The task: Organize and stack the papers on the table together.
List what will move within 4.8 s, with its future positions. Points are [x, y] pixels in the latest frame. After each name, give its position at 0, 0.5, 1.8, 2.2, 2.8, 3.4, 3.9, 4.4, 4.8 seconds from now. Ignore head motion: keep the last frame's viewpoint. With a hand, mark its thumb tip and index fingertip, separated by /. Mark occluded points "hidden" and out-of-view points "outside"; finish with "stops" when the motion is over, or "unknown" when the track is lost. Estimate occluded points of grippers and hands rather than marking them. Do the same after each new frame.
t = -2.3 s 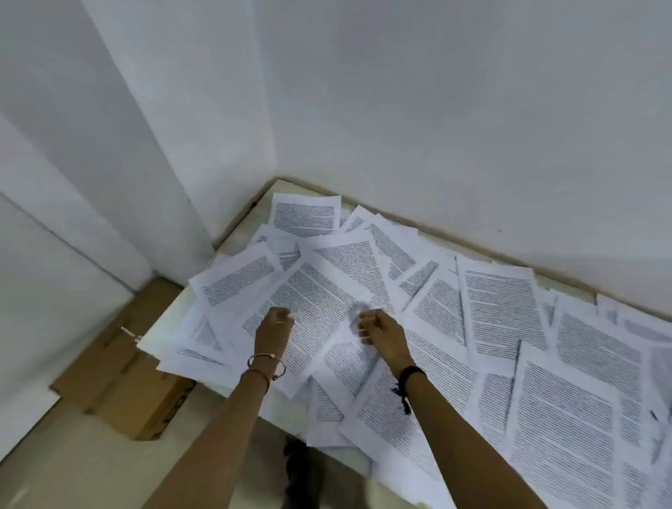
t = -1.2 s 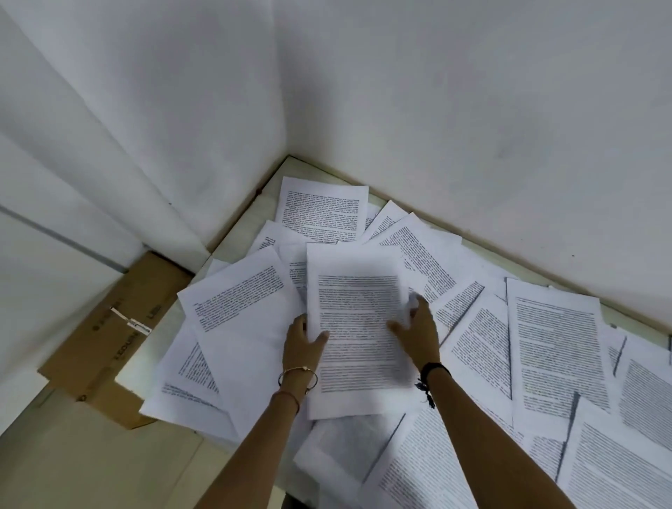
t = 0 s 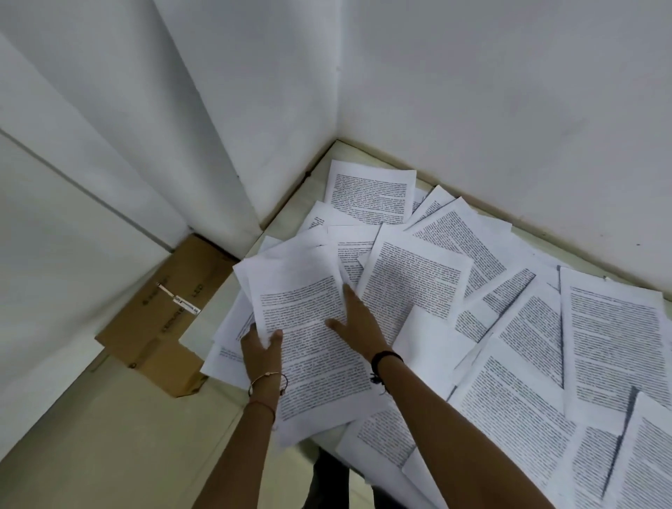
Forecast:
stack of printed papers: [313, 341] [297, 343] [320, 330] [323, 328] [355, 319] [294, 361] [272, 364] [241, 349] [272, 325]
small bunch of printed sheets: [229, 346] [229, 346] [240, 329] [229, 322] [258, 337] [215, 344] hidden hidden hidden
left hand: [280, 331]/[265, 321] [271, 337]/[240, 338] [225, 317]/[217, 313] [196, 316]/[191, 315] [226, 333]/[220, 327] [206, 379]/[189, 387] [229, 356]/[222, 351] [197, 334]/[205, 329] [237, 327]/[242, 314]
right hand: [326, 319]/[344, 285] [317, 310]/[338, 271] [354, 313]/[359, 308] [357, 309]/[351, 309] [395, 303]/[393, 314] [318, 313]/[318, 311] [306, 316]/[308, 323] [261, 330]/[276, 318] [305, 328]/[307, 325]

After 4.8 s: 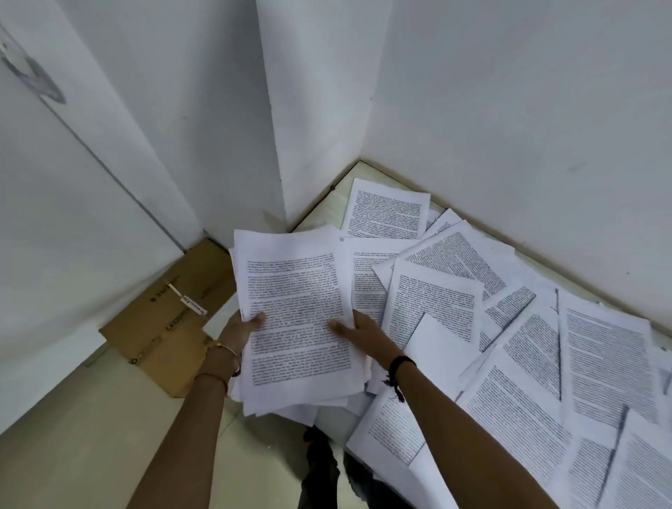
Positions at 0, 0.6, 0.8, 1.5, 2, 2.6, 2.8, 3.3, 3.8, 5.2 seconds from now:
stack of printed papers: [297, 318] [323, 335] [322, 337] [327, 334] [323, 328] [335, 343] [329, 352] [333, 338] [299, 327] [189, 366]
half-printed paper sheet: [412, 394] [413, 398] [421, 380] [417, 345] [425, 328] [395, 276] [368, 305] hidden hidden hidden
printed paper sheet: [433, 306] [433, 306] [433, 306] [420, 269] [423, 248] hidden hidden hidden hidden hidden
printed paper sheet: hidden hidden hidden hidden hidden hidden hidden [389, 266] [389, 266] [345, 253]
left hand: [265, 316]/[269, 306] [292, 326]/[288, 316] [290, 329]/[286, 321] [298, 329]/[293, 321] [296, 324]/[289, 315] [305, 332]/[305, 324] [305, 322]/[310, 321] [316, 323]/[308, 323] [265, 337]/[262, 331] [163, 399]/[169, 397]
right hand: [329, 321]/[329, 321] [436, 361]/[455, 335] [445, 319]/[442, 307] [449, 307]/[458, 317] [456, 320]/[456, 322] [381, 294]/[375, 299] [349, 322]/[355, 277] [380, 330]/[382, 328] [378, 333]/[372, 338] [358, 300]/[364, 303]

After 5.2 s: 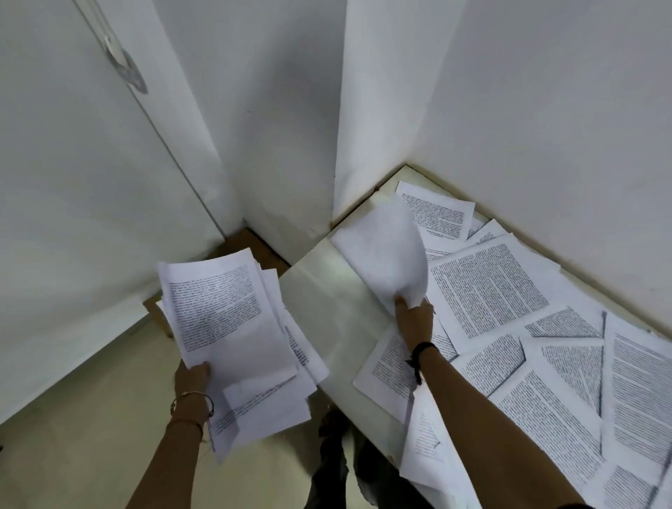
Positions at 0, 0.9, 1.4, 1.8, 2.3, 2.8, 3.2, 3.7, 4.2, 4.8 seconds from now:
stack of printed papers: [233, 341] [410, 344] [421, 342] [423, 328] [411, 343] [422, 285] [452, 331] [466, 340] [470, 349] [440, 317]
printed paper sheet: [386, 252] [470, 271] [442, 306] [428, 299] hidden hidden hidden hidden hidden hidden
left hand: [208, 368]/[213, 367] [384, 316]/[384, 314] [385, 314]/[374, 308] [376, 304]/[366, 304] [411, 309]/[390, 311] [400, 279]/[389, 276] [420, 318]/[413, 310] [394, 278]/[401, 283] [427, 307]/[416, 297] [410, 322]/[394, 316]
right hand: [398, 298]/[402, 302] [493, 294]/[478, 285] [509, 352]/[500, 338] [477, 334]/[481, 323] [452, 331]/[463, 322] [505, 327]/[503, 327] [514, 386]/[522, 389] [539, 367]/[530, 369] [532, 360]/[539, 365] [504, 345]/[511, 351]

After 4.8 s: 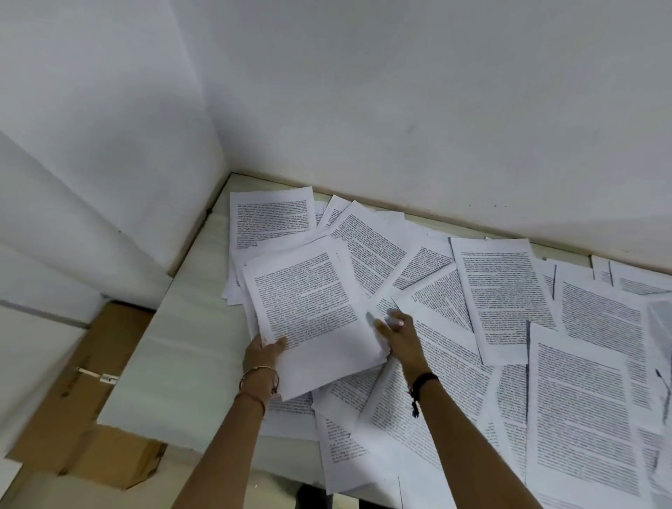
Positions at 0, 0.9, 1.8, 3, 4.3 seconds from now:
stack of printed papers: [312, 317] [330, 351] [343, 306] [314, 321] [191, 375]
left hand: [288, 336]/[275, 334] [303, 369]/[287, 356] [317, 305]/[308, 305] [284, 319]/[295, 323] [148, 383]/[151, 383]
right hand: [369, 319]/[382, 317] [360, 334]/[368, 324] [380, 267]/[380, 266] [359, 354]/[357, 347] [331, 326]/[321, 303]

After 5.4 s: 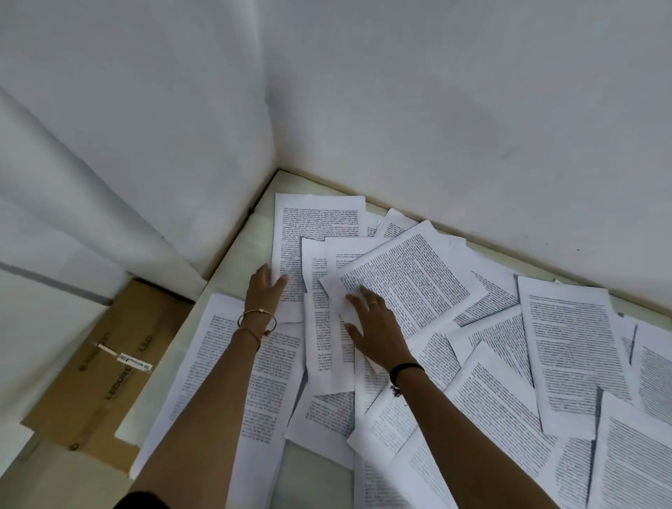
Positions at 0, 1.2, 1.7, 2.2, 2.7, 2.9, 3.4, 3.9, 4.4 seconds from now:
bundle of printed sheets: [313, 241] [291, 244] [317, 312] [374, 377] [368, 347] [361, 337] [361, 339] [297, 332] [294, 370]
printed paper sheet: [405, 285] [414, 292] [428, 275] [428, 275] [428, 275] [428, 275] [428, 275] [396, 280] [348, 324]
left hand: [288, 276]/[267, 267] [286, 250]/[283, 238] [264, 273]/[262, 262] [316, 382]/[304, 351] [318, 332]/[311, 322] [314, 318]/[309, 320] [345, 315]/[325, 313] [258, 311]/[248, 311] [277, 338]/[273, 336]
right hand: [347, 324]/[351, 293] [396, 335]/[392, 311] [370, 321]/[367, 311] [439, 372]/[447, 383] [417, 343]/[419, 335] [413, 337]/[415, 318] [402, 331]/[399, 317] [426, 301]/[429, 306] [397, 320]/[390, 312]

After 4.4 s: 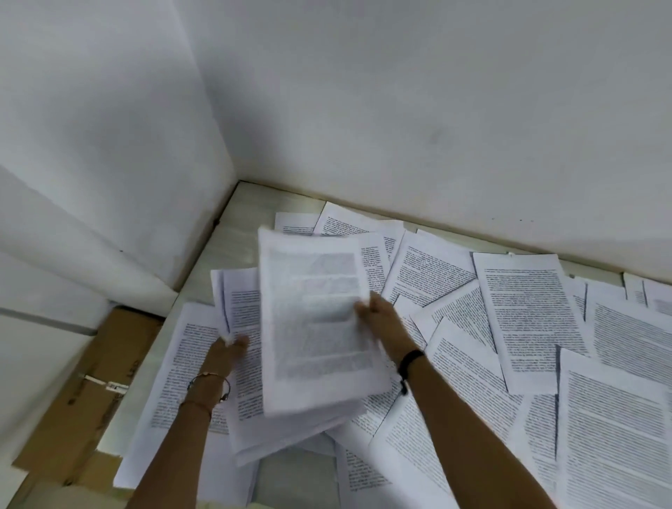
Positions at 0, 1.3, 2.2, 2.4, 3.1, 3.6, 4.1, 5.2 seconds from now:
bundle of printed sheets: [268, 367] [265, 388] [305, 398] [308, 394] [235, 383] [276, 389] [225, 366] [319, 394]
printed paper sheet: [457, 399] [426, 393] [319, 393] hidden hidden hidden hidden hidden
printed paper sheet: hidden [373, 458] [373, 458] [373, 458] [379, 484] outside outside [324, 494]
left hand: [247, 338]/[245, 338] [228, 377]/[221, 368] [275, 371]/[276, 358] [296, 388]/[289, 374] [196, 390]/[183, 381] [235, 388]/[226, 375] [172, 385]/[157, 367] [298, 394]/[292, 380]
right hand: [357, 305]/[350, 299] [358, 362]/[394, 346] [334, 353]/[347, 333] [343, 375]/[353, 345] [364, 413]/[371, 370] [356, 386]/[356, 396] [367, 378]/[371, 402] [358, 379]/[369, 355]

